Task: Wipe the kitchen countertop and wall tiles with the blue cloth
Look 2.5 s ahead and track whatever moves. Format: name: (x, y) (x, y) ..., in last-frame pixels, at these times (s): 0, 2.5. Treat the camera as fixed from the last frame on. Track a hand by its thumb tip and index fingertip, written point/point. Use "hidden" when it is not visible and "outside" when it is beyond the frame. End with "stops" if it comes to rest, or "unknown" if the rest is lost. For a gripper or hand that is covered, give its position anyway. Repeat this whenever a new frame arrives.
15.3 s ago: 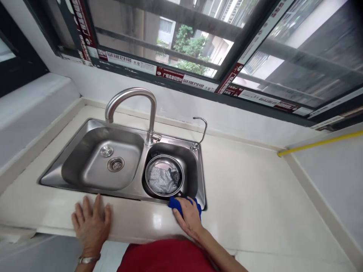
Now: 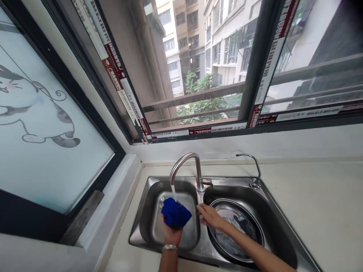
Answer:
left hand: (164, 212)/(173, 207) (164, 208)/(164, 204)
right hand: (198, 203)/(196, 210) (179, 206)/(180, 205)

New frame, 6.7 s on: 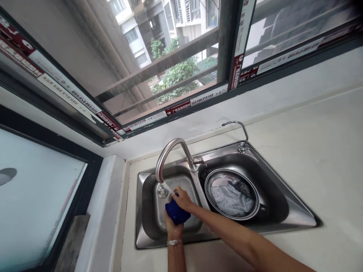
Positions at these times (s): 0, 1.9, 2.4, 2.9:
blue cloth: (178, 211) hidden (178, 224) (183, 223)
right hand: (172, 195)/(171, 194) (179, 193)/(180, 197) (203, 165)/(207, 165) (198, 169)/(200, 172)

